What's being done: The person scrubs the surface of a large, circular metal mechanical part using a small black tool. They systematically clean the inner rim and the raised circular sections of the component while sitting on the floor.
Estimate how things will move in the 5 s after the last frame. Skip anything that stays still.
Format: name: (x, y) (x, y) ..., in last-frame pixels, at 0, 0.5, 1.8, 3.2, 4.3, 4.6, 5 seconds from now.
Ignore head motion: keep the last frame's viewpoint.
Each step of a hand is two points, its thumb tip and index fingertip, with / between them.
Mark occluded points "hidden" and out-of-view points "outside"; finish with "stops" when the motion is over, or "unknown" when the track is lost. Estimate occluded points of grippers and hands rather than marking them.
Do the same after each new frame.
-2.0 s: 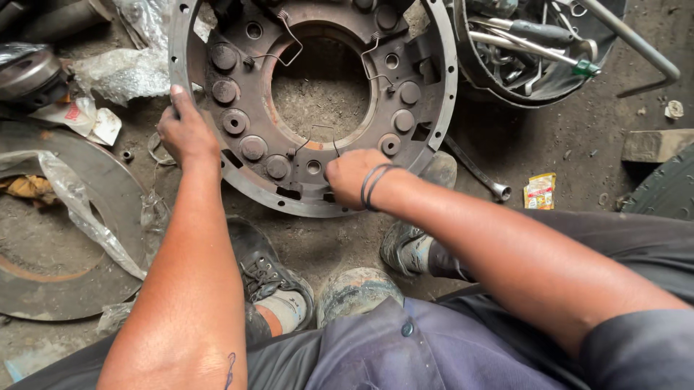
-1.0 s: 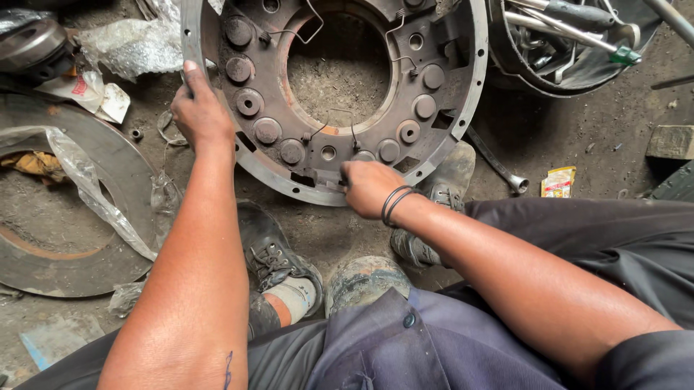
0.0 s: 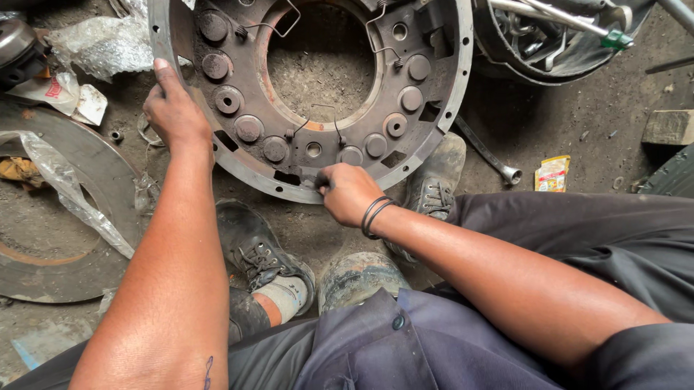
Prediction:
small black scrubbing tool: (321, 181) (327, 182) (274, 172) (318, 178) (325, 174) (310, 170) (302, 173)
left hand: (158, 60)/(188, 84) (160, 61)/(193, 89) (159, 60)/(196, 91) (163, 58)/(179, 86) (155, 61)/(162, 90) (153, 62)/(162, 91) (161, 61)/(178, 93)
right hand: (324, 190)/(320, 186) (330, 188)/(324, 186) (270, 180)/(271, 175) (321, 191)/(318, 185) (338, 184)/(335, 178) (329, 186)/(323, 180) (317, 176)/(312, 171)

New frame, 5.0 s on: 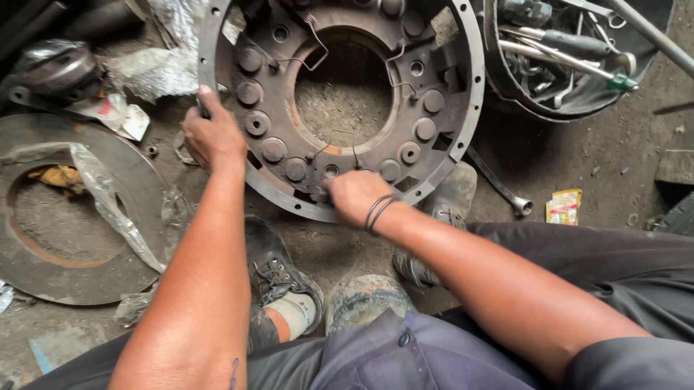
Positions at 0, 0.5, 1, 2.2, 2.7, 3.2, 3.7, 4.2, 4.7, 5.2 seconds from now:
small black scrubbing tool: (323, 190) (346, 172) (340, 179) (334, 183) (339, 179) (327, 178) (330, 176) stops
right hand: (338, 193)/(333, 189) (353, 182)/(349, 178) (358, 190)/(342, 183) (350, 191)/(330, 182) (356, 187)/(343, 186) (344, 191)/(333, 187) (345, 184)/(336, 182) (351, 188)/(352, 186) (352, 186)/(352, 183) (347, 182)/(349, 181)

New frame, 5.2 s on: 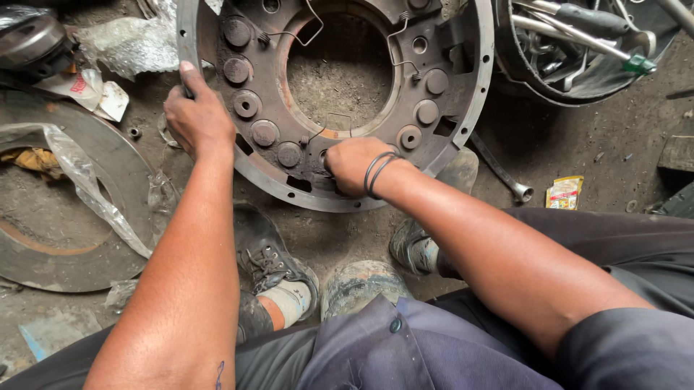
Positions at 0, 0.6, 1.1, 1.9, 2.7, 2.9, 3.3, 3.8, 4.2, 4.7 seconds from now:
small black scrubbing tool: (329, 166) (340, 159) (327, 166) (345, 156) (340, 160) (334, 155) (344, 157) (341, 164) (324, 157) (318, 153)
left hand: (184, 60)/(191, 88) (182, 57)/(201, 92) (181, 58)/(208, 92) (178, 58)/(197, 90) (179, 53)/(196, 89) (176, 53)/(198, 91) (176, 54)/(195, 89) (180, 53)/(187, 86) (178, 59)/(204, 94) (175, 60)/(205, 94)
right hand: (343, 169)/(345, 168) (352, 171)/(340, 167) (345, 171)/(325, 164) (360, 167)/(353, 169) (353, 171)/(346, 173) (343, 166)/(341, 166) (350, 168)/(348, 169) (352, 175)/(337, 166) (345, 163)/(338, 160) (298, 167)/(305, 165)

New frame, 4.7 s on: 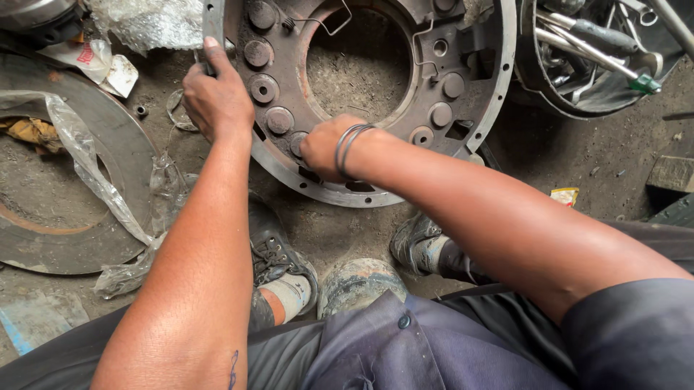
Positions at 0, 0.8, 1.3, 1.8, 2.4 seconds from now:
small black scrubbing tool: (338, 148) (329, 140) (331, 176) (333, 135) (336, 136)
right hand: (319, 160)/(324, 159) (345, 151)/(347, 152) (343, 166)/(348, 167) (349, 144)/(348, 142) (359, 150)/(360, 147)

